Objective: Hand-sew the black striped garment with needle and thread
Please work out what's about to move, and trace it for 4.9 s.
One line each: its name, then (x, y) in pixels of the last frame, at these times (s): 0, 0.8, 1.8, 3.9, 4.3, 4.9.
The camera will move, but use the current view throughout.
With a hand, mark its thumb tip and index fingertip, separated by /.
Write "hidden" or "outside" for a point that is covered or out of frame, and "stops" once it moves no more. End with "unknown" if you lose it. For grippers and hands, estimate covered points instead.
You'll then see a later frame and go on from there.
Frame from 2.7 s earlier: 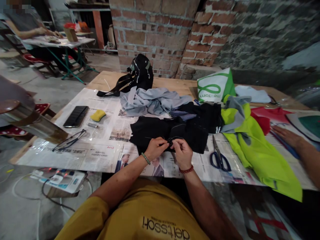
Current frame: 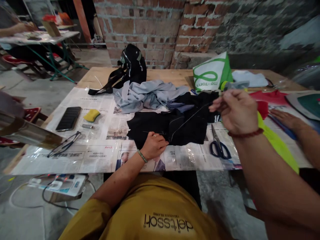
sewing needle with thread: (223, 92) (219, 142) (179, 133) hidden hidden (169, 119)
left hand: (166, 145)/(168, 146) (166, 143)/(164, 147) (172, 140)/(171, 140) (161, 149)/(163, 149) (162, 147)/(163, 147) (159, 129)/(158, 129)
right hand: (224, 91)/(229, 93) (225, 143)/(224, 141) (181, 132)/(179, 132) unknown

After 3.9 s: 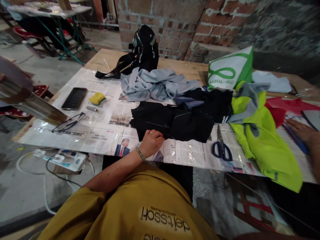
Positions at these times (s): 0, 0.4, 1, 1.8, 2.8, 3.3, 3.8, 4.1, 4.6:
sewing needle with thread: hidden hidden (175, 111) (164, 121) (165, 122) (165, 117) stops
left hand: (162, 140)/(163, 141) (164, 138)/(165, 139) (163, 120)/(161, 120) (162, 117)/(161, 117) (164, 121)/(165, 122) stops

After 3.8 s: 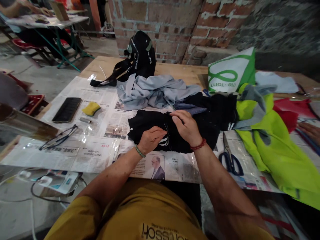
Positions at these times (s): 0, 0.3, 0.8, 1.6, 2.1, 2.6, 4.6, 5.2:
sewing needle with thread: (165, 127) (163, 127) (165, 129) (164, 129) (177, 113) (226, 74) (165, 122) (162, 131)
left hand: (164, 134)/(168, 134) (163, 133)/(167, 133) (165, 134)/(166, 133) (164, 136)/(165, 138) (165, 136)/(163, 137) (164, 136)/(162, 136) (159, 138)/(158, 137) (159, 137)/(159, 136)
right hand: (175, 117)/(170, 117) (166, 128)/(164, 128) (167, 126)/(168, 127) (164, 124)/(167, 126) (175, 108)/(178, 111) (220, 77)/(226, 75) (170, 122)/(164, 122) (165, 129)/(161, 131)

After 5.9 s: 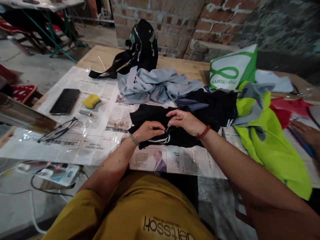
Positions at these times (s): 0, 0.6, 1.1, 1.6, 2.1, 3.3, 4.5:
black garment with white stripes: (171, 128) (171, 128) (172, 128) (172, 128) (176, 126) (179, 124) (179, 126)
sewing needle with thread: (167, 129) (169, 126) (169, 127) (166, 124) (172, 133) (172, 126) (181, 109)
right hand: (169, 123)/(166, 117) (166, 118)/(169, 123) (167, 120)/(172, 126) (169, 117)/(168, 122) (173, 135)/(174, 130) (176, 126)/(172, 126) (180, 109)/(181, 111)

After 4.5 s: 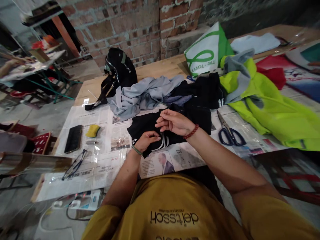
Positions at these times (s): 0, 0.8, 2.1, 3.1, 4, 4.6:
sewing needle with thread: (161, 115) (173, 76) (166, 84) (170, 117) (160, 140) (158, 141)
left hand: (162, 138)/(159, 138) (161, 139)/(159, 139) (160, 138)/(158, 138) (154, 141)/(153, 141) (155, 139)/(155, 137) (155, 139)/(156, 138)
right hand: (160, 115)/(162, 116) (173, 77)/(169, 76) (167, 86)/(165, 88) (170, 118)/(169, 118) (162, 143)/(160, 144) (160, 143)/(158, 144)

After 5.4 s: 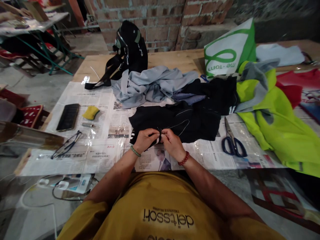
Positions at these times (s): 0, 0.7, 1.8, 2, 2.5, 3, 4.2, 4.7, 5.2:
black garment with white stripes: (174, 124) (169, 124) (168, 124) (168, 124) (167, 124) stops
sewing needle with thread: (161, 134) (160, 129) (157, 129) (159, 126) (157, 129) (160, 120) (180, 36) (189, 20) hidden
left hand: (159, 134)/(160, 134) (154, 130)/(156, 128) (155, 131)/(157, 131) (156, 131)/(157, 132) (157, 132)/(157, 132) (158, 134)/(158, 134) stops
right hand: (163, 136)/(160, 134) (162, 124)/(162, 119) (158, 128)/(159, 128) (159, 124)/(161, 124) (156, 126)/(158, 126) (159, 115)/(163, 116) (181, 39)/(181, 36) (189, 24)/(190, 21) unknown

